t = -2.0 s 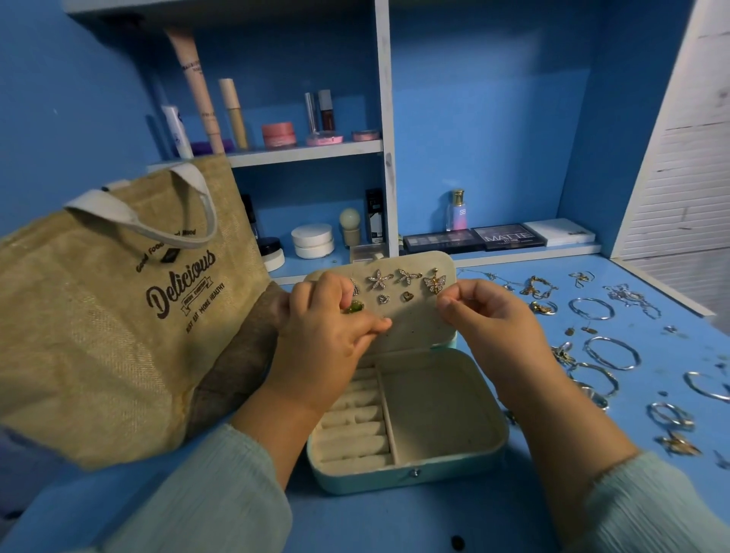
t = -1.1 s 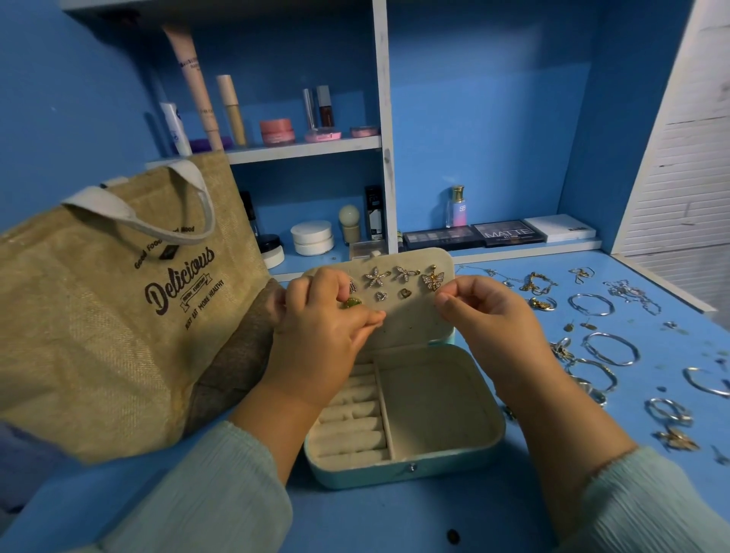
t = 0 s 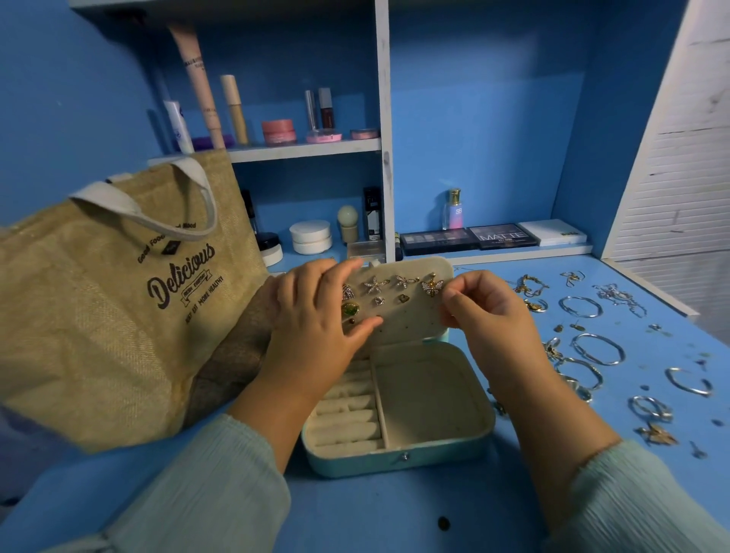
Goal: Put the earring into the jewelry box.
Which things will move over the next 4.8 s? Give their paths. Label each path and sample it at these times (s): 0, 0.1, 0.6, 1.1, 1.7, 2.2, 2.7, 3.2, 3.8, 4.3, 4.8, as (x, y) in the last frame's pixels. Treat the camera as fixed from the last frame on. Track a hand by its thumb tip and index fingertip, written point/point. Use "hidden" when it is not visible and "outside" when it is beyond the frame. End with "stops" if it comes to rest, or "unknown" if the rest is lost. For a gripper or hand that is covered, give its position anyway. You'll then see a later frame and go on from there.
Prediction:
cream earring panel of the jewelry box: (378, 306) (378, 306) (381, 320) (378, 325) (383, 330) (381, 335) (382, 335) (382, 334) (380, 331) (381, 322) (395, 344)
left hand: (380, 317)/(349, 256) (379, 322)/(351, 262) (376, 329)/(345, 293) (380, 320)/(347, 301) (383, 320)/(344, 310) (380, 321)/(344, 318) (367, 323)/(343, 318) (373, 324)/(344, 317) (383, 326)/(342, 310) (385, 325)/(346, 300) (377, 342)/(376, 331)
right hand: (443, 291)/(440, 296) (450, 289)/(448, 294) (473, 295)/(471, 304) (389, 302)/(384, 313) (383, 320)/(378, 325) (377, 327)/(374, 332) (372, 323)/(368, 333) (372, 326)/(372, 333) (378, 320)/(371, 329) (448, 278)/(431, 298) (491, 338)/(471, 333)

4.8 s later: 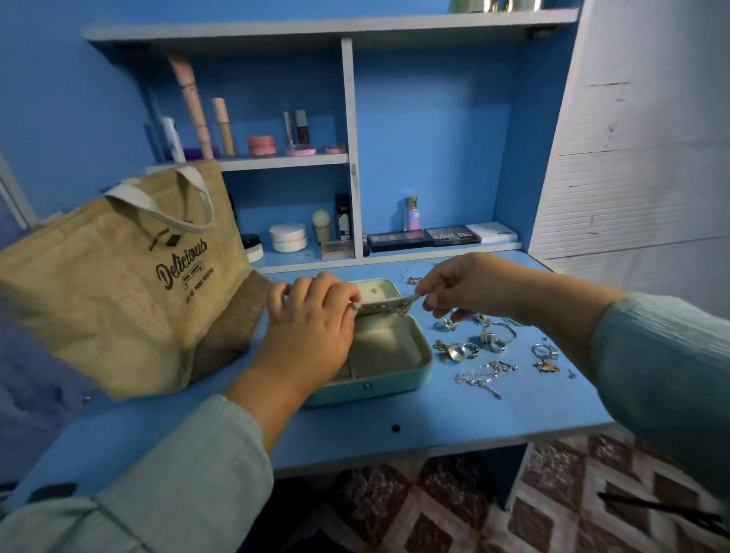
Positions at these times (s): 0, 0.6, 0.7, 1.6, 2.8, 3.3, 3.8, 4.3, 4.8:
cream earring panel of the jewelry box: (360, 308) (373, 318) (373, 321) (354, 331) stops
tiny silver stud earring: (570, 373) (570, 373) (570, 373) (570, 373) (574, 369) (578, 370) (607, 345) (614, 344) (616, 342)
left hand: (346, 302)/(345, 298) (358, 339)/(370, 338) (361, 338)/(379, 332) (545, 348)/(545, 335) (532, 346)/(532, 347) (533, 345)/(531, 347) (535, 345)/(534, 347) (535, 341)/(530, 349) (536, 307)/(541, 307)
right hand: (430, 300)/(416, 297) (438, 313)/(431, 315) (449, 312)/(442, 315) (598, 370)/(580, 364) (573, 366)/(571, 366) (574, 368)/(575, 368) (614, 339)/(606, 344) (622, 339)/(615, 349) (625, 337)/(615, 344)

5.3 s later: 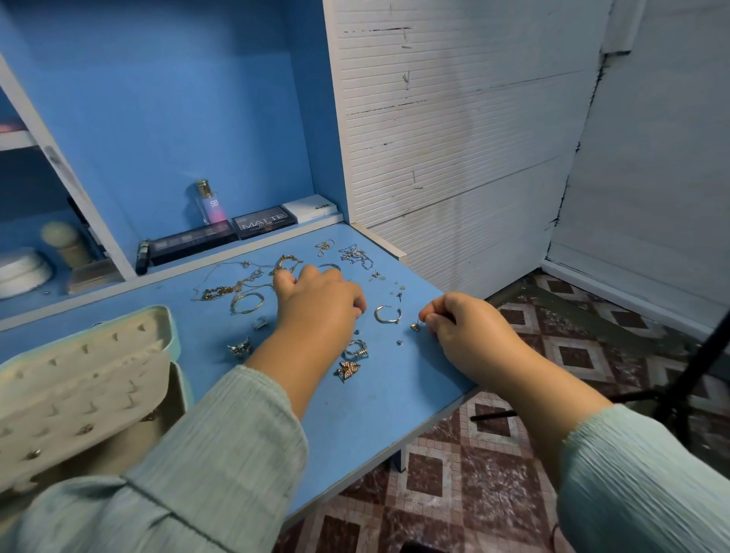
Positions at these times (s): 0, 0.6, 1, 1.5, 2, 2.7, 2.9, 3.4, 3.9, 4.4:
cream earring panel of the jewelry box: (68, 415) (68, 415) (68, 415) (68, 415) (66, 367) (59, 341) (67, 339) (71, 340) (55, 345) (68, 367)
tiny silver stud earring: (421, 317) (421, 312) (338, 324) (155, 411) (117, 348) (66, 345) (74, 343) (79, 348) (60, 352) hidden
left hand: (356, 293)/(363, 300) (349, 287)/(350, 293) (290, 312)/(292, 314) (89, 356)/(105, 363) (4, 312)/(26, 315) (30, 266)/(20, 281) (35, 267)/(25, 278) (37, 270)/(29, 284) (43, 270)/(55, 281) (50, 308)/(41, 326)
right hand: (428, 308)/(418, 316) (424, 304)/(419, 312) (341, 313)/(342, 332) (172, 386)/(159, 413) (144, 340)/(131, 359) (85, 344)/(73, 350) (87, 343)/(82, 347) (81, 341)/(96, 340) (64, 340)/(110, 281) (75, 356)/(106, 316)

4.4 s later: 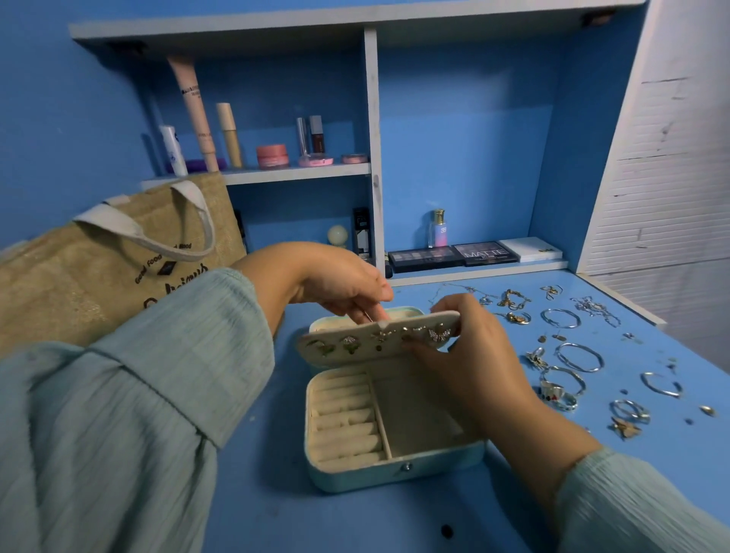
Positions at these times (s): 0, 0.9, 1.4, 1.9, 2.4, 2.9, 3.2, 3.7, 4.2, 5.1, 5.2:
cream earring panel of the jewelry box: (381, 340) (381, 353) (383, 355) (381, 356) (379, 355) (376, 353) (376, 354) (375, 351) (380, 347) (403, 349) (404, 353)
left hand: (391, 294)/(387, 305) (395, 331)/(401, 333) (407, 339)/(413, 337) (409, 340)/(416, 342) (409, 343)/(418, 344) (409, 343)/(416, 344) (407, 343)/(418, 346) (406, 342)/(417, 346) (395, 317)/(414, 328) (426, 357)/(434, 338) (433, 365)/(437, 342)
right hand: (405, 335)/(431, 310) (403, 354)/(445, 339) (407, 353)/(446, 338) (405, 352)/(441, 328) (406, 351)/(441, 325) (403, 350)/(440, 327) (403, 350)/(441, 326) (403, 348)/(441, 324) (411, 354)/(439, 320) (465, 339)/(454, 345) (468, 346)/(450, 349)

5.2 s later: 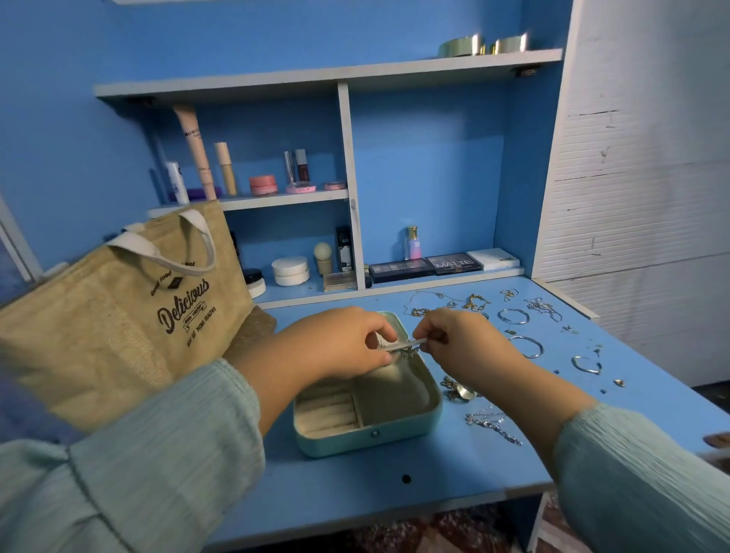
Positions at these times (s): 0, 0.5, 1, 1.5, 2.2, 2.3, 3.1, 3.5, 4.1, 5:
cream earring panel of the jewelry box: (376, 347) (382, 359) (385, 390) (385, 390) (385, 390) (385, 390) (385, 390) (385, 390) (385, 390) (353, 332)
left hand: (395, 351)/(400, 335) (401, 377)/(403, 355) (456, 337)/(445, 335) (492, 327)/(490, 328) (499, 326)/(498, 325) (501, 327)/(500, 327) (497, 318)/(498, 326) (482, 314)/(482, 317) (445, 334)/(445, 335) (376, 344)/(385, 338)
right hand: (426, 337)/(411, 340) (433, 351)/(417, 355) (511, 321)/(495, 328) (569, 316)/(552, 321) (569, 322)/(553, 321) (569, 322)/(553, 321) (575, 322)/(567, 326) (566, 321)/(576, 322) (460, 340)/(460, 357) (421, 304)/(413, 316)

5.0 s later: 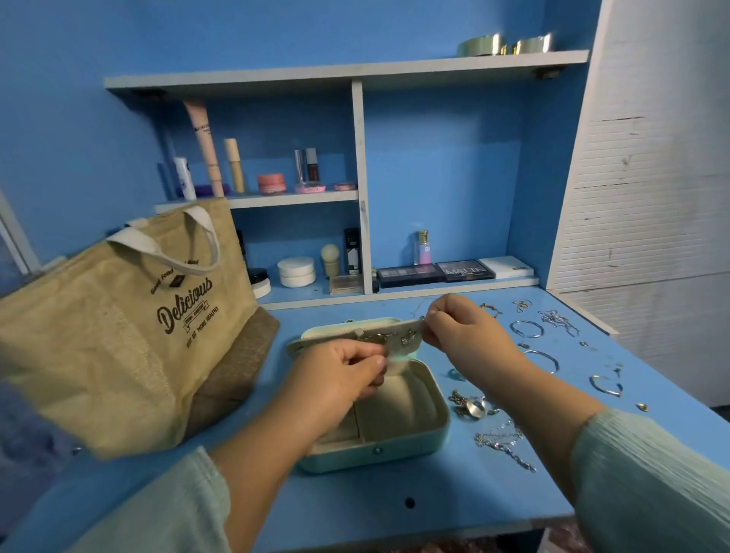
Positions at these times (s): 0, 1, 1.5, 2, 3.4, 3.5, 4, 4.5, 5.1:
cream earring panel of the jewelry box: (358, 340) (351, 319) (350, 320) (349, 320) (349, 320) (348, 321) (349, 321) (346, 325) (354, 353)
left hand: (382, 355)/(392, 349) (391, 337)/(393, 329) (389, 337)/(398, 335) (393, 332)/(397, 329) (398, 327)/(391, 314) (398, 326)/(392, 314) (400, 324)/(390, 316) (390, 330)/(371, 263) (383, 341)/(388, 329)
right hand: (431, 314)/(423, 326) (419, 298)/(417, 307) (422, 304)/(419, 307) (425, 303)/(420, 309) (426, 304)/(422, 308) (426, 304)/(423, 308) (427, 305)/(423, 308) (429, 299)/(427, 305) (421, 325)/(426, 324)

